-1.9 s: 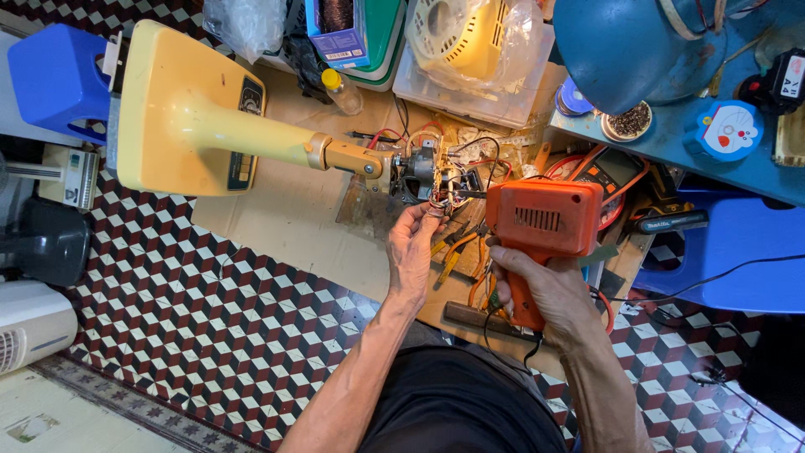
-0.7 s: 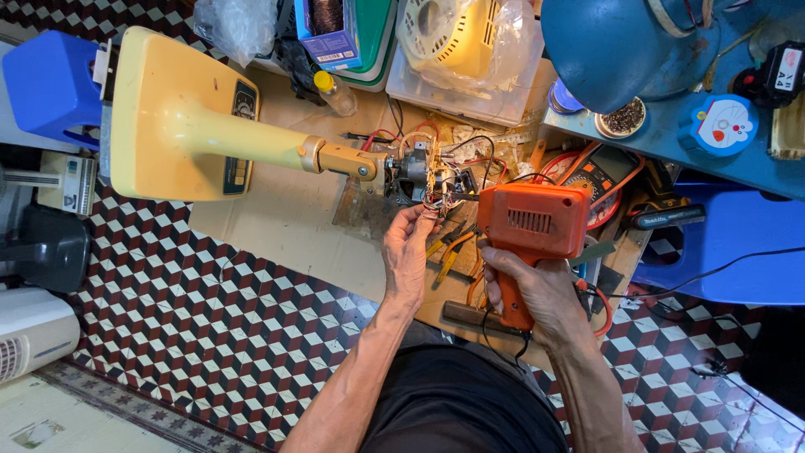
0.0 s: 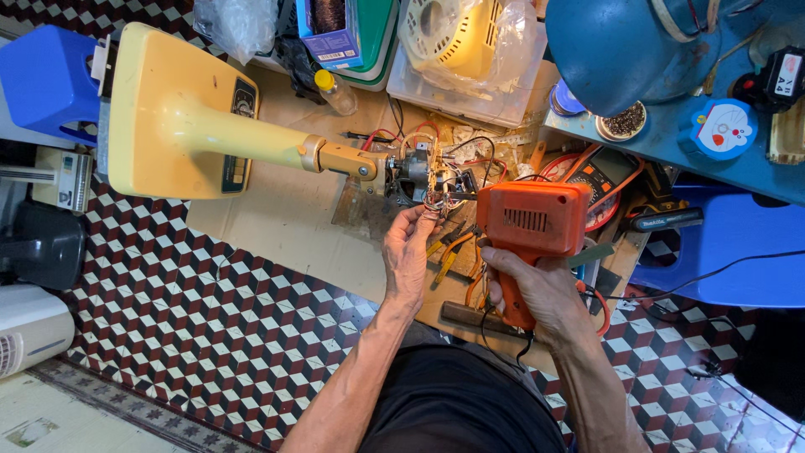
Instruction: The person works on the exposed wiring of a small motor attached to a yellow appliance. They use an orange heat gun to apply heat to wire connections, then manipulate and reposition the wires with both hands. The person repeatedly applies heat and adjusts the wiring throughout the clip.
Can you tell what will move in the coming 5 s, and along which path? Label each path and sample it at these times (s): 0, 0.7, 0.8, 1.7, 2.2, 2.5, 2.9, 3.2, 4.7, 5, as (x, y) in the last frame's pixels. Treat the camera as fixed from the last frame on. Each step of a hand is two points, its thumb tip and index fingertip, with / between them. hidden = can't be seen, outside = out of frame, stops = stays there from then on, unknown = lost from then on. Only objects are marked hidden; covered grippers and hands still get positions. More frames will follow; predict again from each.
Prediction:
orange soldering gun: (530, 228) (532, 228) (531, 229) (532, 229) (532, 228) (554, 234) (575, 244) (594, 264) (553, 289) (553, 290)
bundle of motor wires: (436, 203) (438, 202) (438, 203) (438, 203) (439, 203) (439, 203) (440, 204) (440, 206) (430, 218) (430, 220)
left hand: (430, 214)/(433, 211) (431, 214)/(434, 212) (431, 214)/(434, 212) (432, 214)/(435, 211) (432, 213)/(435, 211) (433, 213)/(436, 211) (433, 214)/(435, 211) (433, 215)/(435, 211) (423, 225)/(426, 221) (423, 230)/(426, 224)
right hand: (487, 252)/(488, 247) (488, 254)/(489, 248) (488, 253)/(489, 248) (488, 254)/(488, 249) (488, 254)/(488, 250) (508, 257)/(504, 246) (525, 265)/(524, 250) (543, 280)/(540, 264) (555, 316)/(586, 292) (556, 318)/(587, 294)

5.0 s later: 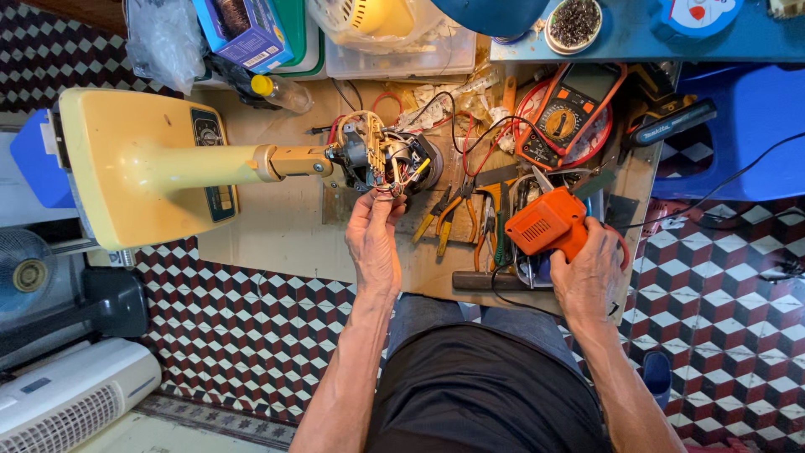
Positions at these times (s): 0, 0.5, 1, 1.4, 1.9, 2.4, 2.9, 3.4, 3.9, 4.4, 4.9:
bundle of motor wires: (389, 186) (389, 182) (389, 182) (394, 178) (410, 165) (403, 165) (394, 171) (387, 167) (387, 169) stops
left hand: (383, 198)/(387, 191) (382, 192)/(386, 190) (381, 190)/(387, 189) (387, 186)/(391, 184) (402, 174)/(403, 173) (396, 174)/(399, 171) (382, 181)/(386, 175) (378, 175)/(371, 168) (367, 175)/(375, 164) (368, 172)/(377, 164) (372, 179)/(373, 165)
right hand: (563, 253)/(591, 219) (562, 248)/(590, 213) (561, 247)/(590, 212) (567, 243)/(596, 208) (579, 232)/(608, 197) (574, 232)/(601, 197) (567, 241)/(596, 206) (543, 228)/(567, 195) (403, 187)/(400, 160) (408, 178)/(408, 157) (398, 199)/(395, 173)

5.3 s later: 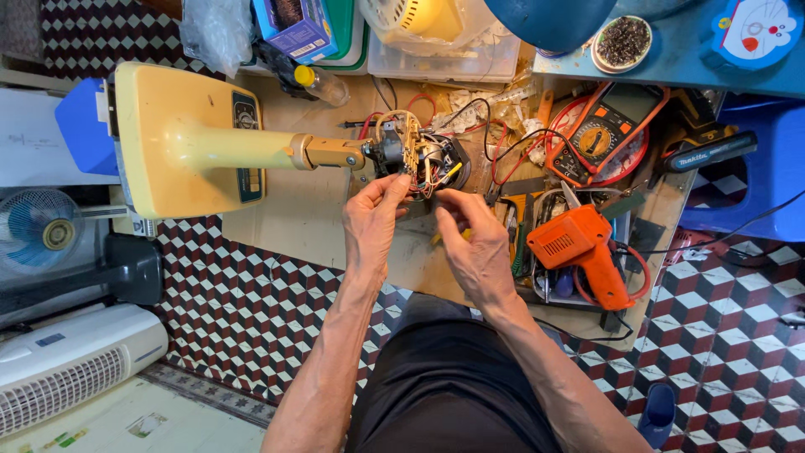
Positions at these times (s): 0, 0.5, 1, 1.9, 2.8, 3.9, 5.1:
bundle of motor wires: (421, 186) (420, 180) (420, 180) (430, 175) (427, 171) (422, 163) (422, 150)
left hand: (404, 179)/(408, 177) (402, 178)/(409, 172) (402, 183)/(408, 176) (406, 177)/(420, 177) (402, 174)/(414, 175) (404, 173)/(418, 173) (415, 155)/(413, 152)
right hand: (440, 214)/(442, 195) (436, 199)/(437, 184) (432, 199)/(436, 187) (452, 189)/(453, 182) (448, 172)/(448, 170) (423, 170)/(419, 165) (437, 161)/(426, 168)

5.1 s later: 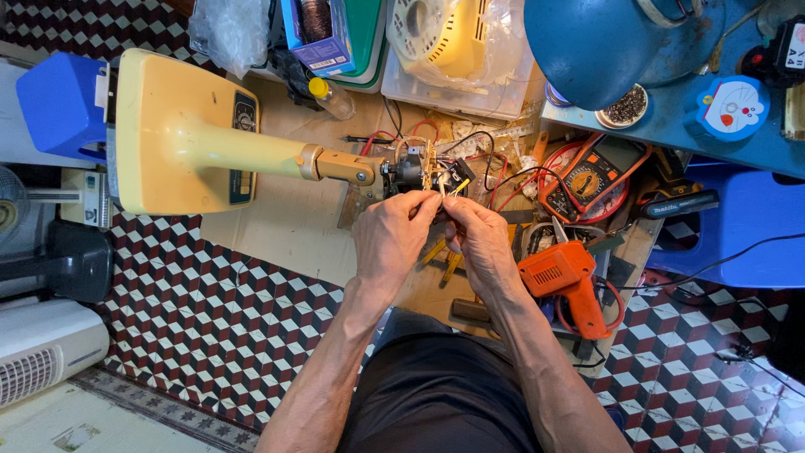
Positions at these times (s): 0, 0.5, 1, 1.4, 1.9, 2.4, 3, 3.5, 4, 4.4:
bundle of motor wires: (440, 191) (441, 195) (436, 202) (432, 192) (432, 206) (432, 213) (427, 212) stops
left hand: (436, 197)/(432, 193) (437, 202)/(432, 199) (414, 199)/(417, 198) (419, 199)/(421, 199) (418, 213)/(418, 203) (422, 216)/(418, 212) (419, 213)/(412, 206) (418, 209)/(412, 201) (415, 210)/(408, 203) (415, 210)/(411, 207)
right hand: (451, 202)/(440, 207) (452, 204)/(438, 214) (457, 205)/(461, 206) (430, 212)/(432, 204) (434, 217)/(440, 222) (440, 218)/(444, 218) (430, 222)/(437, 221) (430, 222)/(437, 221) (434, 217)/(435, 222) (436, 217)/(437, 217)

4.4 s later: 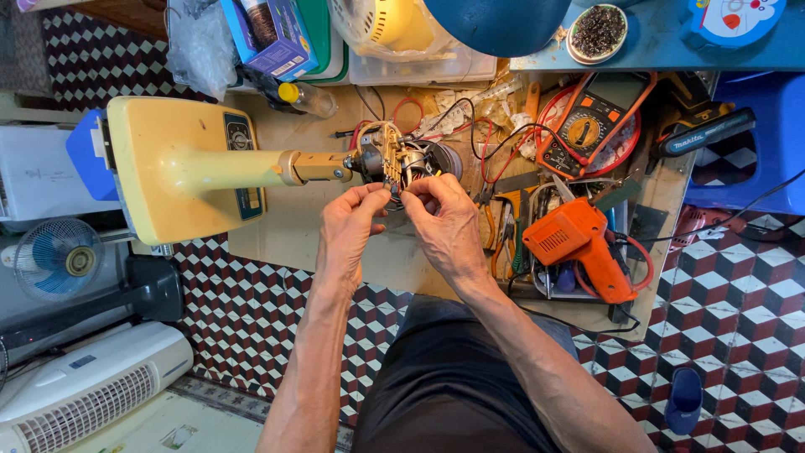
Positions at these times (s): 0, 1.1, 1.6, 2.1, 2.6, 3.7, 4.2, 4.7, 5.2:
yellow table fan with exposed motor: (228, 169) (228, 169) (228, 169) (228, 169) (228, 169) (228, 170) (207, 174) (143, 193) (107, 208)
bundle of motor wires: (396, 193) (395, 187) (394, 185) (396, 184) (401, 183) (244, 174) stops
left hand: (385, 193)/(386, 190) (387, 189)/(389, 185) (386, 190)/(390, 186) (388, 191)/(392, 187) (389, 192)/(393, 187) (240, 141)/(270, 148) (245, 149)/(272, 150) (162, 160)/(195, 150) (134, 190)/(131, 161)
right hand: (404, 197)/(408, 196) (399, 197)/(405, 197) (398, 197)/(400, 193) (400, 199)/(403, 192) (402, 204)/(403, 195) (464, 211)/(469, 206) (418, 170)/(423, 172) (152, 108)/(194, 45) outside

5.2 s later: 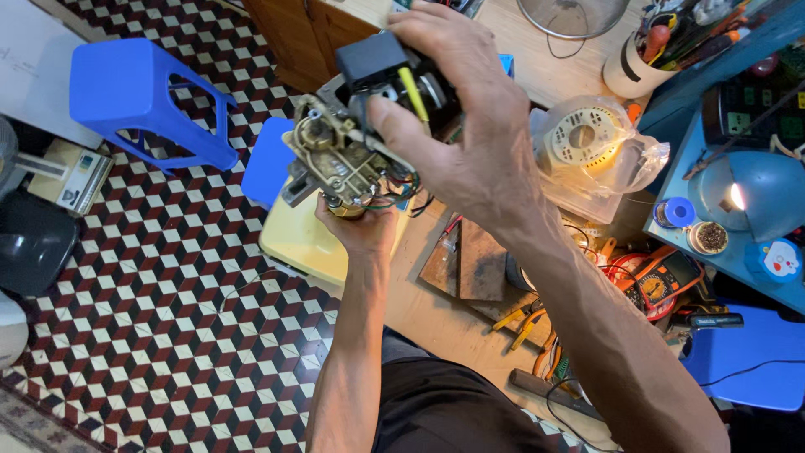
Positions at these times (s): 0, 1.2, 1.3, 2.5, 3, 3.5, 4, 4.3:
yellow table fan with exposed motor: (346, 201) (323, 249) (329, 249) (392, 273) (395, 299) (383, 275) (360, 274) (355, 259)
left hand: (314, 184)/(336, 164) (302, 203)/(327, 189) (318, 207)/(338, 196) (360, 215)/(362, 195) (360, 375)/(348, 355) (361, 293)/(338, 258) (357, 268)/(339, 240) (369, 270)/(357, 245)
right hand: (388, 117)/(406, 36) (453, 263)/(453, 233) (457, 282)/(459, 257) (505, 299)/(484, 283) (519, 279)/(495, 254) (575, 247)/(557, 233) (423, 316)/(420, 298) (350, 298)/(362, 252)

